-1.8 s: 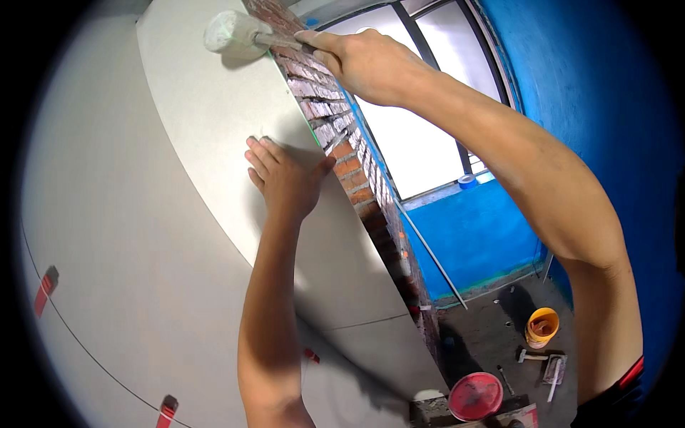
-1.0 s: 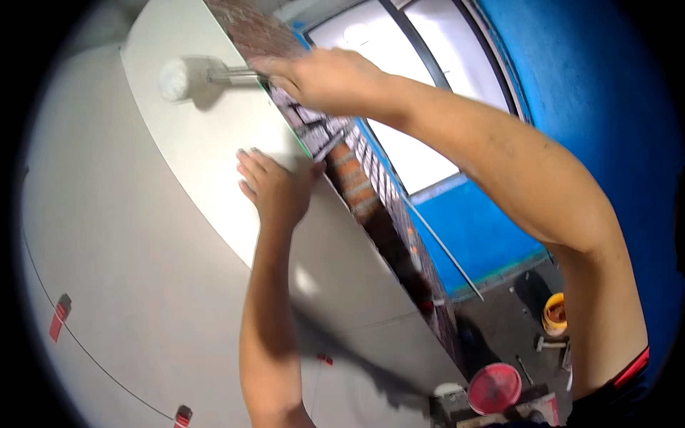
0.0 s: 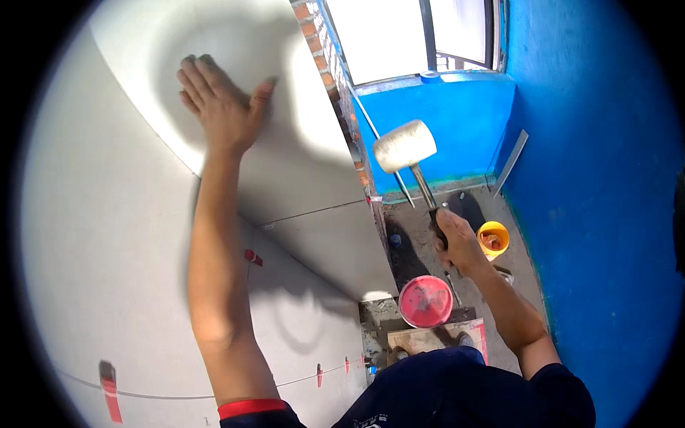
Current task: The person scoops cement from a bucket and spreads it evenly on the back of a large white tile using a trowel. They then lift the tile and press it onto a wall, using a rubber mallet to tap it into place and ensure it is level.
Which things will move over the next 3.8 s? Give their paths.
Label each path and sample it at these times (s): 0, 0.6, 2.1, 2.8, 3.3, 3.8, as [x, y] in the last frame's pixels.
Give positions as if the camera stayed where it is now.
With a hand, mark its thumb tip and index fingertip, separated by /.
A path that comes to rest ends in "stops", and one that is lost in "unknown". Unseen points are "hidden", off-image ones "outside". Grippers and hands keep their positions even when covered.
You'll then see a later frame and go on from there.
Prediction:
white-headed rubber mallet: [413, 167] [391, 179] [439, 289] [511, 294] [497, 257] [469, 198]
left hand: [276, 87]/[201, 62] [265, 96]/[199, 65] [328, 203]/[286, 182] [422, 388]/[420, 396] [398, 363]/[396, 366] [316, 285]/[313, 279]
right hand: [443, 209]/[440, 230] [424, 214]/[426, 239] [451, 297]/[455, 307] [510, 291]/[514, 293] [509, 286]/[504, 293] [498, 256]/[494, 241]

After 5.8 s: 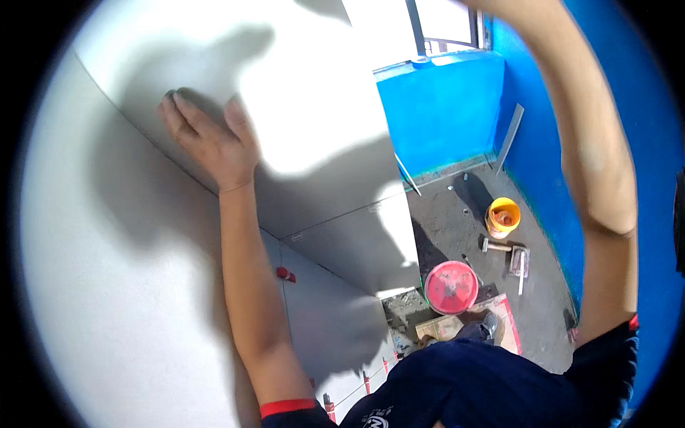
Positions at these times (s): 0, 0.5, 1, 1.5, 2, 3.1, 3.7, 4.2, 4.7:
white-headed rubber mallet: hidden [525, 304] [564, 351] [541, 241] [544, 313] [511, 263] [466, 184] [167, 104] outside
left hand: [230, 123]/[175, 116] [341, 161]/[299, 129] [316, 30]/[220, 25] [365, 234]/[371, 245] [336, 231]/[352, 225] [395, 199]/[394, 216] [307, 239]/[300, 237] [257, 164]/[205, 167] [256, 165]/[205, 173]
right hand: outside [522, 323]/[524, 322] [559, 356]/[558, 357] [543, 254]/[546, 257] [545, 320]/[544, 322] [520, 270]/[519, 273] [492, 220]/[486, 214] [290, 136]/[221, 93] [291, 6]/outside

